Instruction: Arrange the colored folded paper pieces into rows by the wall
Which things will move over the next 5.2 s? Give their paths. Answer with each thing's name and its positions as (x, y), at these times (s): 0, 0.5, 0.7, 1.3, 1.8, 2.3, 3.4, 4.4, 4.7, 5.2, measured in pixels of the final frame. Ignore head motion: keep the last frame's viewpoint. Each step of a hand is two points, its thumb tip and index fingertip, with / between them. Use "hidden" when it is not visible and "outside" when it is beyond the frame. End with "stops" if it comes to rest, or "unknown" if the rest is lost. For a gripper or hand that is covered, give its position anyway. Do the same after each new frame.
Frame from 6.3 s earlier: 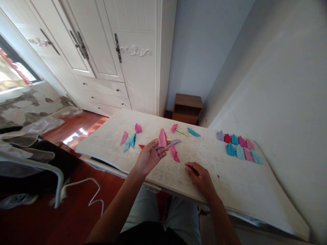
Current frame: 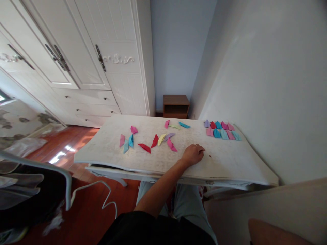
magenta pointed folded paper piece: (134, 130) (134, 130) (134, 130) (134, 130) (134, 130) (134, 130) (138, 128) (174, 136) (184, 142) (199, 143)
left hand: (202, 152)/(205, 152) (202, 152)/(205, 151) (202, 152)/(205, 151) (152, 135)/(154, 133) (136, 132)/(135, 132) (134, 133)/(135, 133) (119, 140)/(122, 140) (174, 144)/(172, 138) (183, 142)/(183, 144) (196, 146)/(195, 148)

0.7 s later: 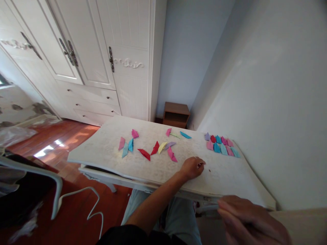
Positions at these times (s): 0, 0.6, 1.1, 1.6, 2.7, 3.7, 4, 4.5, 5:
magenta pointed folded paper piece: (135, 134) (135, 134) (135, 134) (136, 134) (139, 132) (178, 146) (187, 153) (200, 156) (205, 153)
left hand: (202, 166)/(205, 165) (154, 142)/(156, 141) (137, 137)/(136, 136) (135, 137)/(137, 137) (120, 143)/(122, 143) (178, 155)/(175, 148) (186, 154)/(186, 156) (198, 159)/(196, 161) (196, 167)/(197, 168)
right hand: (224, 213)/(225, 212) (182, 158)/(181, 161) (179, 159)/(179, 162) (176, 152)/(176, 155) (141, 133)/(142, 135) (184, 152)/(179, 156) (192, 159)/(188, 159) (205, 158)/(202, 159) (206, 154)/(205, 155)

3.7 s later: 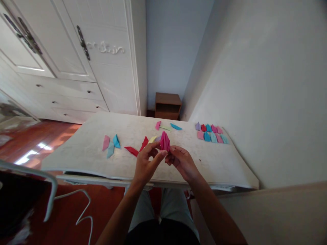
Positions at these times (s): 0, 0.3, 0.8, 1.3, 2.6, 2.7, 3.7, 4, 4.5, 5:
magenta pointed folded paper piece: (165, 142) (176, 148) (190, 149) (195, 144) (190, 130) (189, 130) (194, 130) stops
left hand: (165, 152)/(162, 144) (174, 149)/(174, 151) (187, 152)/(186, 153) (186, 159)/(188, 160) stops
right hand: (170, 147)/(166, 152) (180, 153)/(176, 154) (194, 150)/(192, 151) (196, 145)/(195, 146) (181, 140)/(181, 135) (180, 140)/(181, 134) (183, 137)/(184, 131) (184, 136)/(186, 130) (190, 135)/(191, 128) (196, 141)/(197, 136)

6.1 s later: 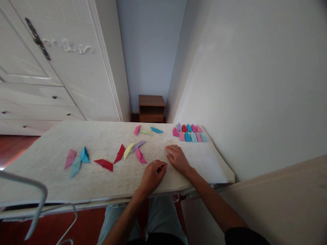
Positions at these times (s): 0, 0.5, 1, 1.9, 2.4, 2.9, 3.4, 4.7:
light blue paper boat: (76, 166) (76, 166) (73, 166) (64, 172) (74, 167) (140, 158) (164, 158) (192, 148)
left hand: (165, 167)/(168, 166) (141, 161)/(144, 160) (84, 168)/(73, 163) (68, 180)/(69, 179) (71, 177)/(75, 176) (136, 161)/(134, 164) (160, 159)/(158, 163) (187, 149)/(185, 152)
right hand: (167, 153)/(163, 150) (163, 159)/(161, 159) (162, 160)/(161, 159) (162, 161)/(162, 159) (162, 161)/(162, 159) (163, 160)/(160, 159) (166, 162)/(164, 167) (192, 161)/(187, 165)

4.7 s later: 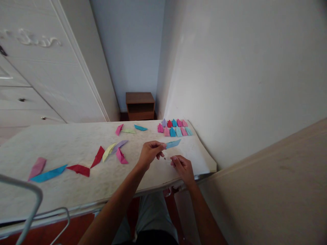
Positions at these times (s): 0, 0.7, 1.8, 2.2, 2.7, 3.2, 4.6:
light blue paper boat: (173, 144) (190, 143) (192, 140) (192, 139) (189, 139) stops
magenta paper boat: (121, 157) (121, 157) (121, 157) (121, 157) (121, 157) (121, 157) (109, 162)
left hand: (167, 145)/(166, 148) (186, 143)/(185, 142) (193, 151)/(190, 146) (193, 150)/(190, 144) (186, 148)/(185, 147) (138, 169)/(130, 180) (107, 172)/(107, 183)
right hand: (174, 157)/(170, 161) (172, 162)/(169, 165) (173, 163)/(171, 170) (174, 163)/(172, 170) (174, 163)/(172, 169) (172, 163)/(170, 165) (111, 169)/(114, 158)

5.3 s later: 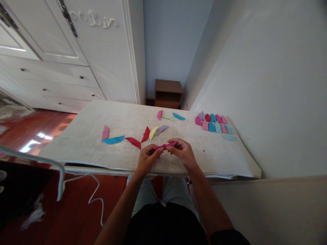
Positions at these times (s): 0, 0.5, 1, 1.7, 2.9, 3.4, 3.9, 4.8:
magenta paper boat: (165, 146) (163, 146) (163, 141) (193, 136) (231, 141) (230, 140) (231, 139) (235, 141)
left hand: (163, 149)/(161, 153) (161, 147)/(160, 151) (158, 143)/(160, 148) (167, 151)/(165, 153) (169, 153)/(166, 153) (169, 153)/(167, 153) (168, 153)/(166, 153) (148, 144)/(148, 143)
right hand: (167, 148)/(167, 142) (168, 145)/(168, 142) (169, 147)/(170, 141) (198, 137)/(196, 142) (225, 146)/(226, 141) (223, 144)/(225, 140) (224, 144)/(228, 137) (199, 151)/(196, 147)

